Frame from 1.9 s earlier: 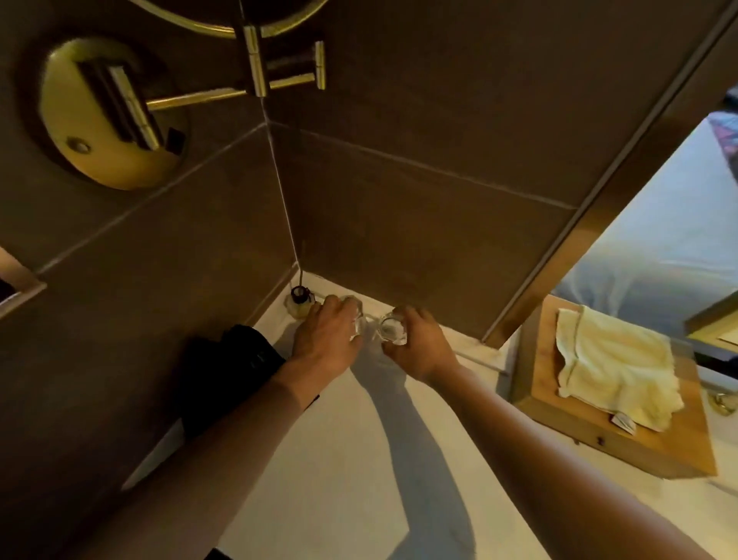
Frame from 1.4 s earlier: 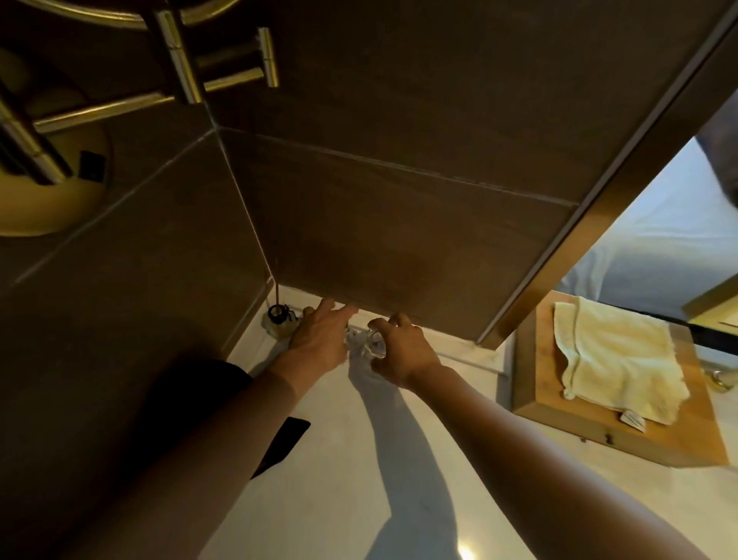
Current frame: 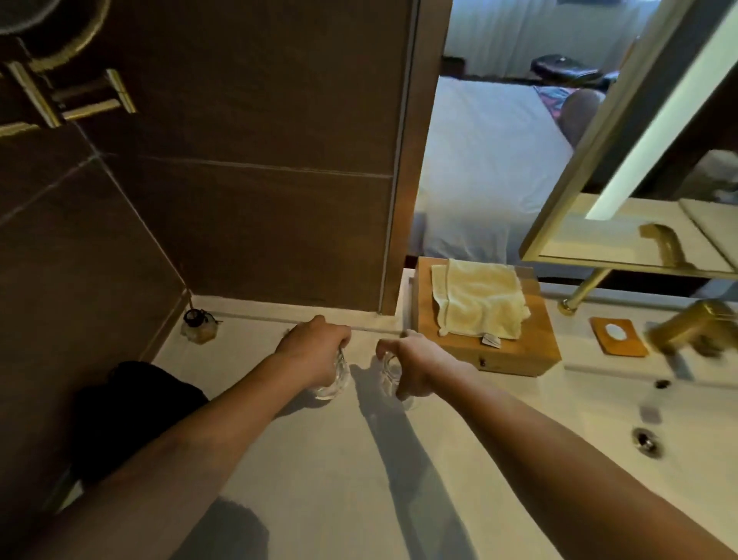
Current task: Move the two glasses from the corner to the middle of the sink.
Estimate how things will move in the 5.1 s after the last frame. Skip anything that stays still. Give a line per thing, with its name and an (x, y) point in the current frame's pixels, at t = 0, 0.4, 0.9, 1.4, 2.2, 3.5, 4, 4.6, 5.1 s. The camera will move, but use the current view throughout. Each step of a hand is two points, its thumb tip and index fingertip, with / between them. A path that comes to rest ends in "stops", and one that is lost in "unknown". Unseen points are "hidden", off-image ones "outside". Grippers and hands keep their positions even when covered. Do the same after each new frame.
clear drinking glass: (330, 376) (477, 439) (539, 456) (522, 451) (518, 450) (504, 444) (511, 429) (493, 413) (487, 406)
clear drinking glass: (394, 376) (556, 438) (606, 452) (571, 451) (562, 447) (559, 445) (564, 428) (551, 412) (542, 416)
left hand: (333, 368)/(347, 346) (474, 434)/(487, 406) (536, 454)/(541, 423) (521, 454)/(525, 414) (521, 455)/(524, 418) (529, 473)/(494, 432) (542, 458)/(503, 402) (521, 446)/(502, 391) (517, 437)/(494, 383)
right hand: (396, 396)/(378, 356) (555, 455)/(527, 411) (610, 473)/(582, 422) (579, 470)/(556, 421) (572, 466)/(550, 416) (555, 477)/(569, 432) (580, 459)/(588, 412) (563, 449)/(555, 390) (554, 451)/(546, 390)

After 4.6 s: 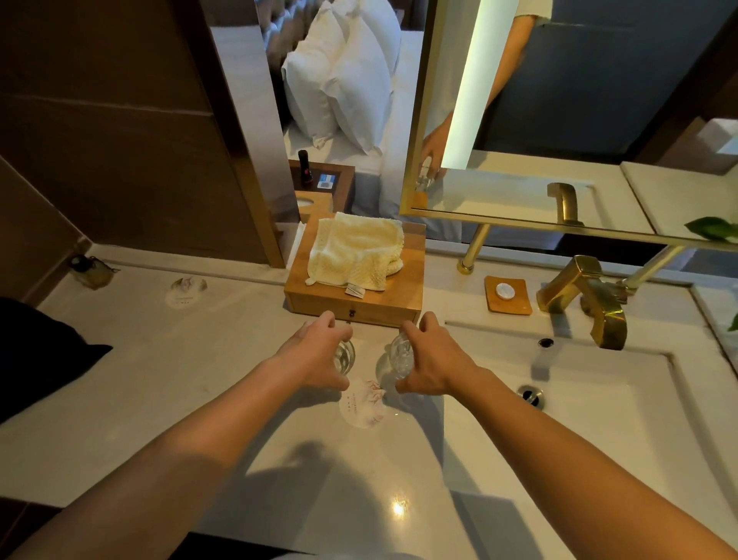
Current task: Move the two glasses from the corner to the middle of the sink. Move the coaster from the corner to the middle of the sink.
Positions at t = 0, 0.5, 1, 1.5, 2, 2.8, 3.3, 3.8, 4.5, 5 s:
round white paper coaster: (364, 403) (364, 403) (364, 403) (364, 403) (364, 403) (267, 405) (148, 338) (138, 301) (131, 319) (133, 291)
left hand: (352, 385)/(351, 337) (353, 378)/(350, 330) (354, 367)/(354, 322) (373, 360)/(377, 331) (362, 410)/(357, 397) (213, 436)/(200, 397) (127, 408)/(103, 387) (120, 399)/(99, 380) (135, 403)/(102, 378) (130, 405)/(102, 382)
right hand: (389, 389)/(400, 337) (388, 392)/(401, 338) (389, 388)/(397, 332) (397, 395)/(414, 333) (387, 428)/(390, 423) (250, 446)/(259, 405) (130, 370)/(136, 340) (114, 330)/(123, 301) (112, 365)/(117, 335) (113, 340)/(119, 306)

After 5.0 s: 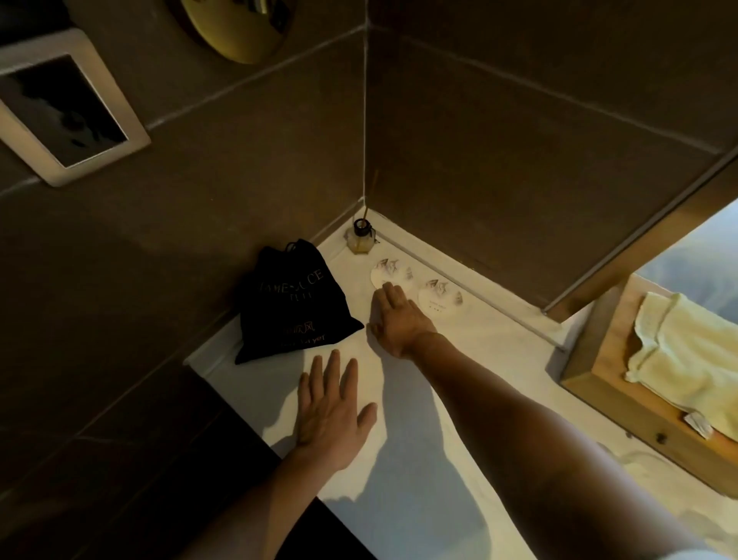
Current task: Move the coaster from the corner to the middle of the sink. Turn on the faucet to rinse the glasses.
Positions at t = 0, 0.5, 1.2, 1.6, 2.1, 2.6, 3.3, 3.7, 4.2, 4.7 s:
left hand: (371, 401)/(347, 358) (429, 433)/(420, 393) outside outside outside outside outside outside outside outside
right hand: (371, 322)/(380, 286) (453, 430)/(452, 416) outside outside outside outside outside outside outside outside

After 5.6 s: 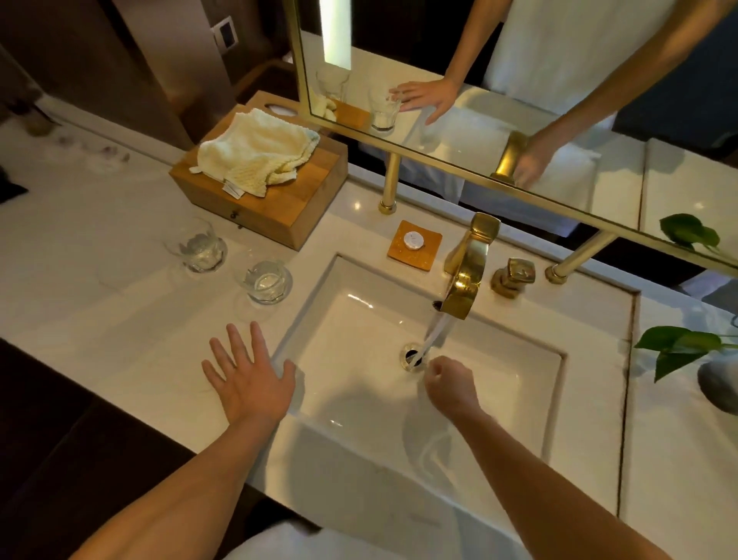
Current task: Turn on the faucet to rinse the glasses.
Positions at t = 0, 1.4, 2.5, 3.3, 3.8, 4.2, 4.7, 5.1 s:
clear drinking glass: (263, 279) (387, 327) (436, 329) (441, 338) (429, 332) (437, 332) (448, 335) (441, 324)
left hand: (288, 361)/(249, 326) (286, 369)/(252, 331) (418, 358)/(428, 351) (426, 357)/(438, 343) (437, 357)/(448, 349) (451, 351)/(443, 366) (443, 316)/(449, 331) (459, 323)/(458, 341)
right hand: (432, 372)/(429, 370) (362, 342)/(393, 302) (419, 352)/(431, 313) (423, 370)/(425, 325) (413, 362)/(423, 325) (424, 365)/(433, 328) (433, 353)/(436, 328) (460, 311)/(433, 323)

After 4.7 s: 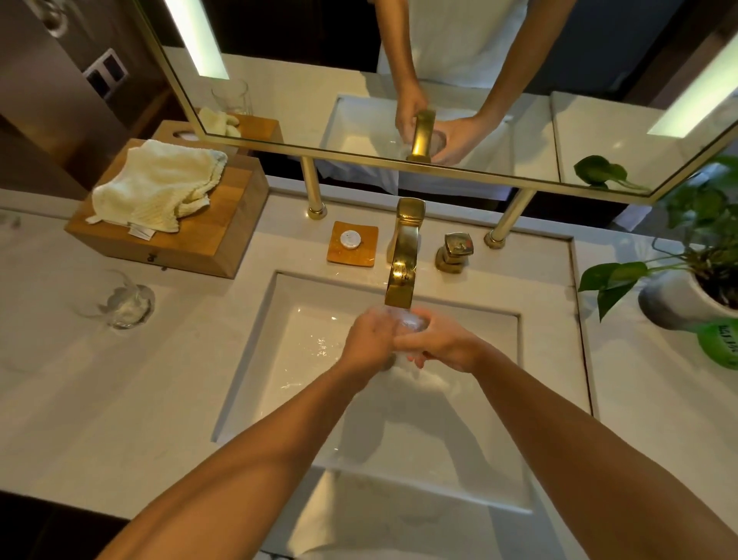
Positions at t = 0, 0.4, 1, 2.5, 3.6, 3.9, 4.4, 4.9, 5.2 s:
clear drinking glass: (404, 327) (395, 317) (394, 332) (382, 326) (392, 326) (395, 326) (395, 325) (397, 321) (393, 319)
left hand: (393, 309)/(402, 322) (409, 312)/(414, 330) (390, 313)/(404, 318) (398, 318)/(404, 340) (392, 352)/(396, 342) (408, 352)/(367, 294) (423, 345)/(390, 305) (423, 341)/(392, 304) (421, 339)/(389, 302)
right hand: (391, 349)/(391, 323) (409, 300)/(386, 318) (396, 308)/(390, 313) (403, 306)/(385, 315) (393, 307)/(366, 320) (393, 303)/(363, 315) (422, 312)/(414, 320) (459, 266)/(458, 230) (452, 266)/(449, 233)

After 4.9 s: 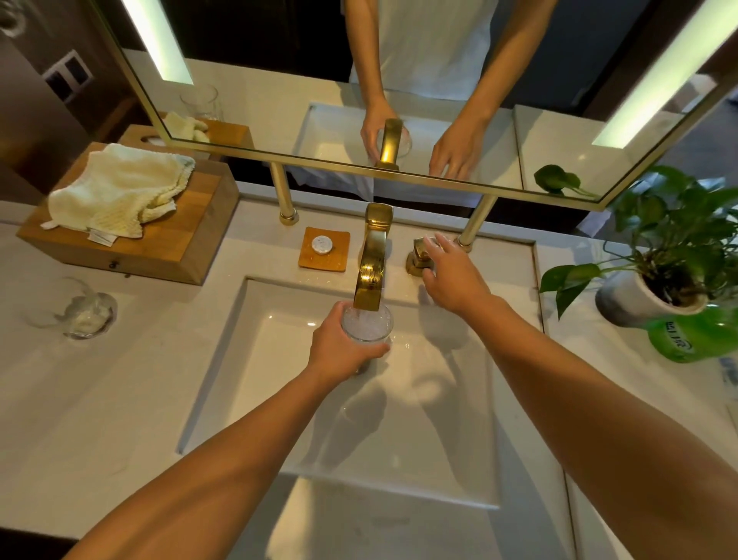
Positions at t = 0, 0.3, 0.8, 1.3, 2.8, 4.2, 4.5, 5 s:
clear drinking glass: (367, 323) (362, 322) (363, 331) (371, 374) (326, 357) (176, 334) (153, 320) (149, 307)
left hand: (392, 343)/(362, 307) (390, 340)/(359, 305) (383, 358)/(364, 310) (352, 398)/(379, 352) (350, 370)/(339, 345) (125, 408)/(92, 378) (133, 411)/(103, 381) (131, 413)/(102, 381)
right hand: (427, 269)/(425, 234) (420, 269)/(417, 238) (372, 307)/(353, 309) (356, 338)/(339, 344) (308, 388)/(313, 350) (159, 364)/(180, 331) (121, 346)/(166, 303) (119, 331)/(162, 289)

